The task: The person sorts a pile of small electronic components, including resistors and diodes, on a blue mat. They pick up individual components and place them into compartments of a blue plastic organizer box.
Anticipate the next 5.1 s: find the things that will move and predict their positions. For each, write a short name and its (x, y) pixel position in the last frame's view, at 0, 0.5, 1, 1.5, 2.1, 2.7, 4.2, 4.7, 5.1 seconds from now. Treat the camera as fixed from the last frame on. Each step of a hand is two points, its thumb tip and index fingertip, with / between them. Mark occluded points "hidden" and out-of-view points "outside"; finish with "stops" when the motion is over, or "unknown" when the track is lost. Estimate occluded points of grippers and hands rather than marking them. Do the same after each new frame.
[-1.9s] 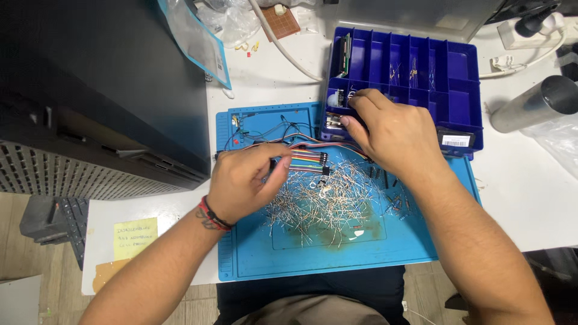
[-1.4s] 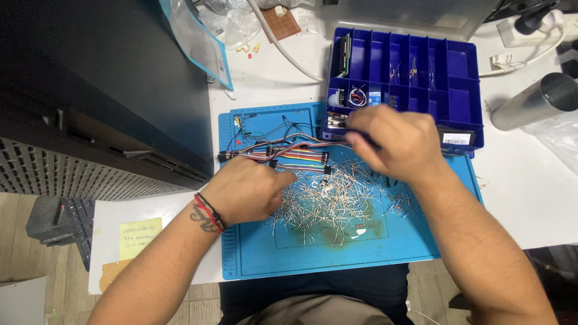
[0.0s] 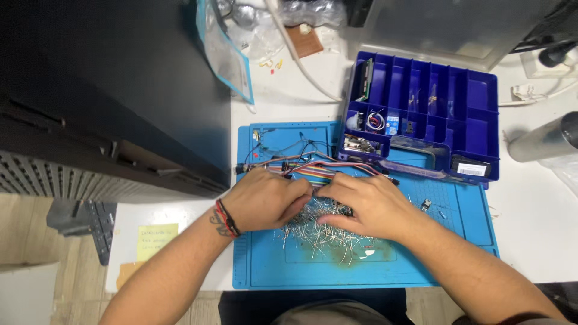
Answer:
small resistor: (313, 189) (324, 191) (327, 194) (326, 198) (329, 199) (329, 201) (329, 192) stops
left hand: (302, 199)/(298, 197) (317, 197)/(322, 190) (320, 197)/(328, 195) (321, 199)/(324, 200) (326, 201)/(328, 197) (326, 205)/(329, 202) (322, 193)/(325, 190) (315, 191)/(323, 189) (316, 190)/(322, 187)
right hand: (318, 217)/(318, 195) (329, 192)/(329, 191) (331, 193)/(330, 193) (332, 196)/(329, 194) (332, 199)/(331, 199) (332, 199)/(331, 201) (332, 191)/(333, 191) (332, 189)/(332, 190) (335, 185)/(333, 188)

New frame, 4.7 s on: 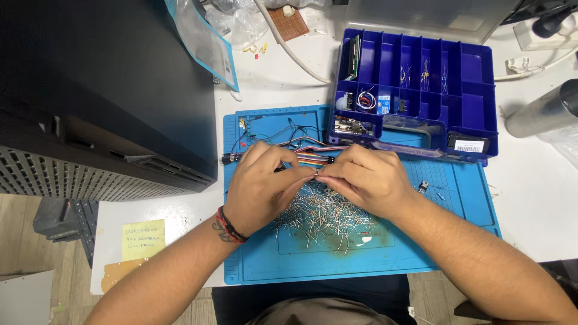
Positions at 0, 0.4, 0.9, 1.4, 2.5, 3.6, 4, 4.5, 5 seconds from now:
small resistor: (316, 175) (317, 174) (321, 168) (426, 76) hidden hidden hidden hidden hidden
left hand: (305, 175)/(312, 172) (305, 175)/(312, 170) (308, 172)/(311, 159) (309, 171)/(308, 157) (197, 304)/(178, 302) (301, 187)/(296, 177) (305, 191)/(296, 188) (310, 208)/(301, 205) (312, 200)/(312, 184)
right hand: (323, 172)/(322, 174) (325, 168)/(324, 171) (330, 163)/(327, 164) (433, 72)/(436, 70) (570, 260)/(551, 255) (315, 186)/(312, 178) (345, 152)/(345, 150) (330, 195)/(334, 190) (330, 178)/(324, 179)

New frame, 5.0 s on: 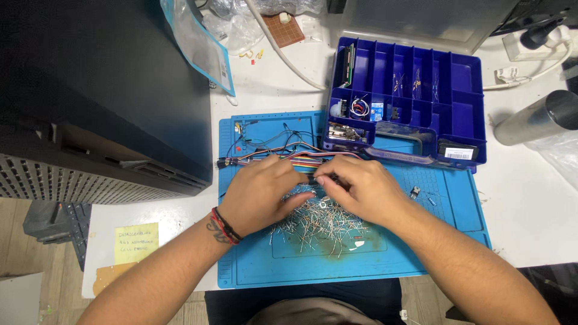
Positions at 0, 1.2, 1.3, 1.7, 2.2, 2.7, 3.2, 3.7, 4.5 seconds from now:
small black and silver component: (315, 180) (422, 116) (424, 114) (415, 121) stops
left hand: (305, 197)/(305, 182) (311, 190)/(310, 171) (312, 189)/(312, 175) (313, 211)/(309, 205) (311, 214)/(301, 210) (312, 215)/(300, 213) (305, 200)/(295, 199) (310, 198)/(307, 195) (310, 198)/(305, 195)
right hand: (323, 177)/(317, 177) (424, 116)/(428, 112) (432, 115)/(437, 112) (346, 171)/(351, 173) (335, 203)/(343, 204) (334, 197)/(340, 201) (329, 203)/(340, 208) (333, 199)/(334, 202) (329, 198)/(336, 202)

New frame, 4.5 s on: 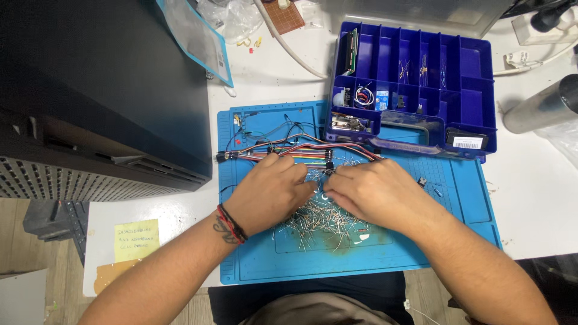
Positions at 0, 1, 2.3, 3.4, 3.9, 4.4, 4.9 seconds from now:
metal washer: hidden hidden hidden hidden (310, 193) (340, 167) (412, 98)
metal hex nut: (324, 196) (324, 196) (324, 196) (303, 197) (306, 197) (337, 169) (413, 102)
left hand: (312, 192)/(307, 188) (318, 192)/(309, 194) (303, 215)/(289, 214) (293, 204)/(279, 205) (294, 199)/(284, 201) (297, 194)/(287, 197) (286, 188)/(282, 200)
right hand: (332, 191)/(339, 194) (332, 176)/(347, 186) (321, 185)/(323, 185) (318, 199)/(317, 195) (318, 200)/(319, 198) (342, 168)/(347, 166) (417, 103)/(421, 98)

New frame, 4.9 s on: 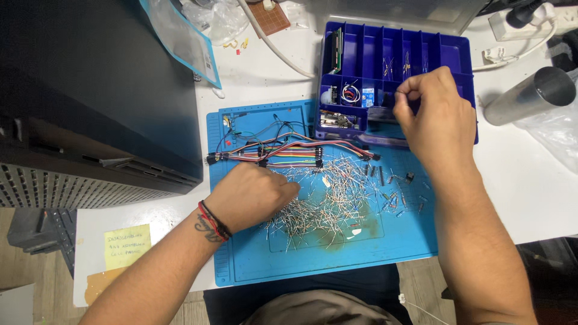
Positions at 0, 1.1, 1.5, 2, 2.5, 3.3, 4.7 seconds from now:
left hand: (279, 188)/(275, 200) (317, 212)/(318, 181) (330, 230)/(329, 179) (330, 234)/(326, 183) (332, 234)/(330, 184) (330, 234)/(327, 189) (308, 183)/(316, 190)
right hand: (402, 100)/(406, 95) (377, 217)/(373, 213) (373, 226)/(371, 225) (455, 245)/(433, 241) (485, 261)/(453, 250) (484, 253)/(455, 253) (481, 245)/(452, 253)

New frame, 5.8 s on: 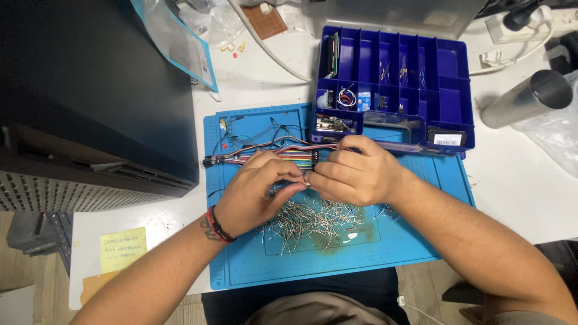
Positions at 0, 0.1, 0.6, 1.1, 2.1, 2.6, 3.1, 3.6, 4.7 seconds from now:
small diode with thin leads: (306, 181) (307, 182) (372, 116) hidden hidden hidden hidden hidden hidden
small diode with thin leads: hidden hidden hidden hidden (325, 168) (361, 120) (389, 99) hidden hidden
left hand: (301, 184)/(299, 172) (301, 185)/(300, 171) (297, 183)/(298, 162) (295, 181)/(296, 163) (295, 182)/(297, 165) (295, 182)/(297, 165) (297, 183)/(296, 166) (294, 180)/(293, 162) (292, 209)/(278, 197)
right hand: (311, 181)/(312, 176) (311, 182)/(312, 179) (371, 113)/(381, 113) (324, 157)/(325, 156) (325, 159)/(330, 154) (368, 113)/(369, 114) (400, 87)/(401, 94) (366, 113)/(368, 107) (309, 235)/(314, 204)

